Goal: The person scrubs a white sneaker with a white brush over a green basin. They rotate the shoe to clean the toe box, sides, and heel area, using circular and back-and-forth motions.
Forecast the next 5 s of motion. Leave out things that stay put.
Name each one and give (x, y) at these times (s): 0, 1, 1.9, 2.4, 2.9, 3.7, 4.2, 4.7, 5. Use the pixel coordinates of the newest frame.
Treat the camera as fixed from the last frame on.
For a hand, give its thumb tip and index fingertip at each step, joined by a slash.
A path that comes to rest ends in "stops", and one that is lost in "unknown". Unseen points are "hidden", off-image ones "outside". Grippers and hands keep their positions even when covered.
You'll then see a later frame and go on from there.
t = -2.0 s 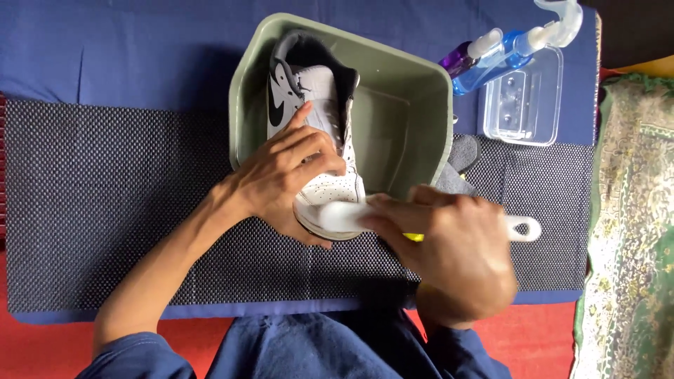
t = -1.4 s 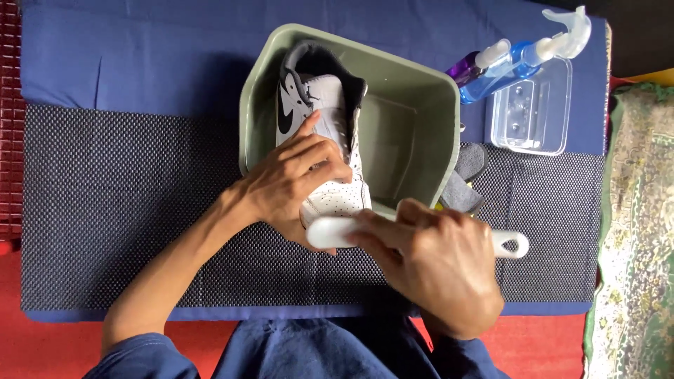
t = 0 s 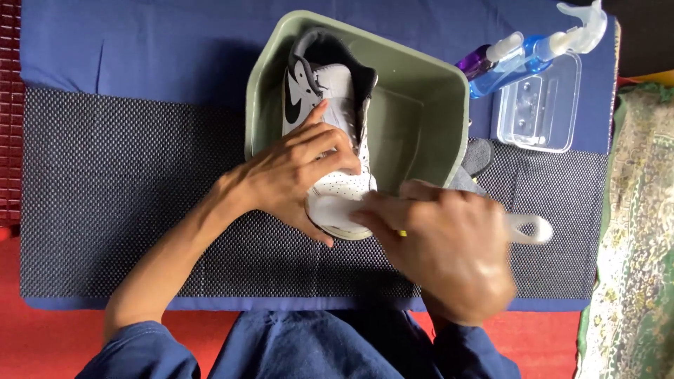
white long-handled brush: (427, 219) (417, 224) (430, 231) (415, 220) (412, 230) (433, 241) (418, 215) (403, 207) (408, 208)
left hand: (331, 241)/(355, 171) (326, 225)/(357, 173) (327, 222)/(357, 174) (327, 225)/(358, 176) (328, 228)/(358, 177) (323, 233)/(358, 177) (323, 230)/(356, 178) (326, 227)/(355, 177) (328, 227)/(354, 178)
right hand: (363, 206)/(380, 196) (357, 210)/(372, 202) (360, 216)/(376, 202) (358, 208)/(378, 204) (348, 210)/(375, 207) (359, 212)/(380, 203) (356, 196)/(380, 198) stops

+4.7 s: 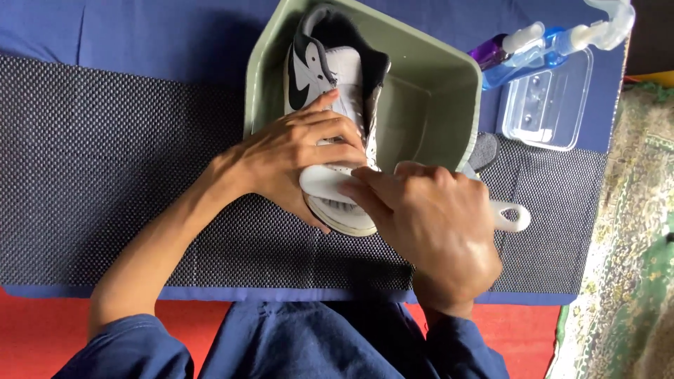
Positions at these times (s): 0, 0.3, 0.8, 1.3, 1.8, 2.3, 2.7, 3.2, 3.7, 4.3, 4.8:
white long-handled brush: (411, 199) (416, 201) (426, 220) (451, 223) (463, 206) (467, 215) (449, 214) (454, 213) (460, 213) (445, 219) (448, 209)
right hand: (359, 183)/(383, 185) (364, 186)/(386, 189) (371, 209)/(382, 196) (398, 219)/(400, 205) (416, 207)/(410, 194) (414, 211)/(408, 202) (408, 201)/(403, 200) (404, 213)/(403, 201) (407, 213)/(405, 202) (400, 222)/(399, 209) (402, 209)/(403, 195)

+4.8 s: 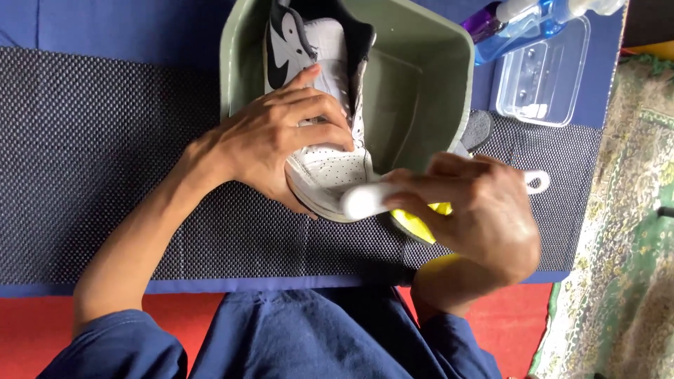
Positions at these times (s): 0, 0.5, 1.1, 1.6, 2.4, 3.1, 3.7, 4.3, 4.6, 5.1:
white long-handled brush: (443, 192) (451, 195) (424, 179) (406, 162) (411, 158) (417, 153) (404, 145) (414, 147) (422, 153) (433, 155)
left hand: (313, 206)/(347, 150) (312, 204)/(347, 147) (317, 199)/(349, 148) (318, 211)/(351, 125) (311, 223)/(347, 104) (299, 226)/(350, 115) (286, 201)/(329, 116) (286, 198)/(323, 117) (288, 196)/(315, 115) (287, 195)/(316, 114)
right hand: (395, 193)/(396, 178) (397, 204)/(395, 187) (372, 178)/(372, 165) (364, 157)/(363, 152) (359, 150)/(367, 135) (363, 158)/(369, 142) (339, 154)/(343, 141) (361, 145)/(363, 139) (377, 153)/(383, 143) (395, 159)/(398, 149)

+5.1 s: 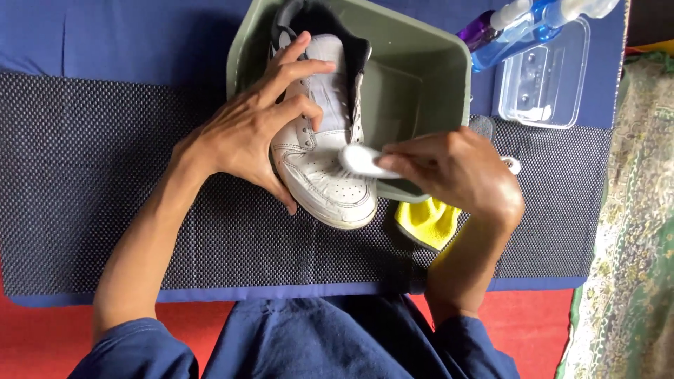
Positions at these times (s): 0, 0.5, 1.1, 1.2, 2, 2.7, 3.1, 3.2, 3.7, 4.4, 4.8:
white long-handled brush: (428, 162) (424, 170) (428, 177) (442, 180) (445, 195) (436, 210) (453, 190) (443, 195) (439, 184) (421, 157) (410, 131)
right hand: (390, 168)/(394, 157) (390, 178)/(391, 167) (389, 186)/(391, 174) (399, 182)/(399, 176) (403, 209)/(398, 184) (396, 218)/(395, 198) (403, 197)/(403, 180) (394, 205)/(392, 191) (377, 205)/(381, 191) (372, 156)/(395, 178) (358, 154)/(386, 165)

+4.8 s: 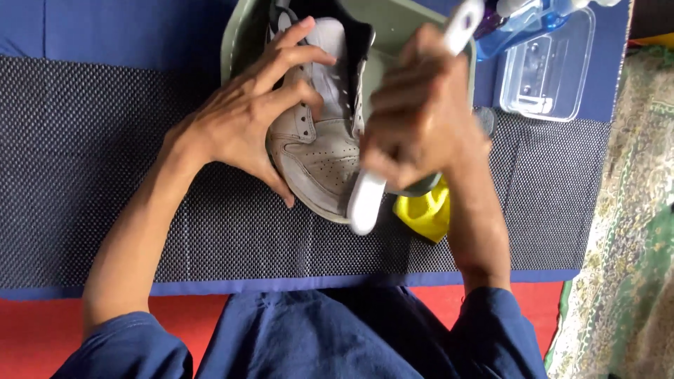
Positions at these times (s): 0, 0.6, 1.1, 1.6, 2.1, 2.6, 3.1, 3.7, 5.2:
white long-handled brush: (413, 120) (408, 140) (451, 124) (466, 121) (474, 125) (470, 130) (470, 134) (477, 129) (458, 139)
right hand: (359, 143)/(387, 156) (360, 155)/(394, 167) (384, 138)/(407, 163) (401, 132)/(411, 152) (414, 123)/(425, 152) (409, 126)/(424, 154) (411, 126)/(424, 153) (417, 126)/(420, 149) (384, 135)/(402, 164)

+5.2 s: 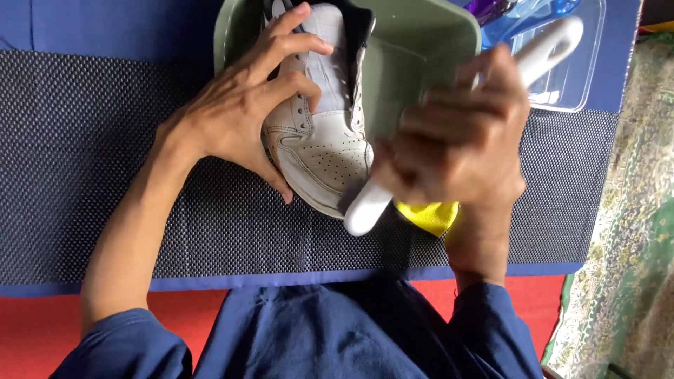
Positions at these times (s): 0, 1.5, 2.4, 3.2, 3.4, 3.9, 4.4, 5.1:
white long-handled brush: (457, 128) (341, 126) (355, 121) (407, 129) (399, 151) (420, 157) (424, 151) (443, 112)
left hand: (284, 191)/(308, 108) (287, 165)/(324, 80) (289, 183)/(311, 103) (284, 192)/(306, 106) stops
right hand: (379, 125)/(399, 156) (293, 137)/(307, 135) (304, 135)/(314, 134) (333, 138)/(359, 150) (334, 156)/(355, 167) (352, 153)/(370, 168) (361, 147)/(385, 167) (384, 127)/(405, 143)

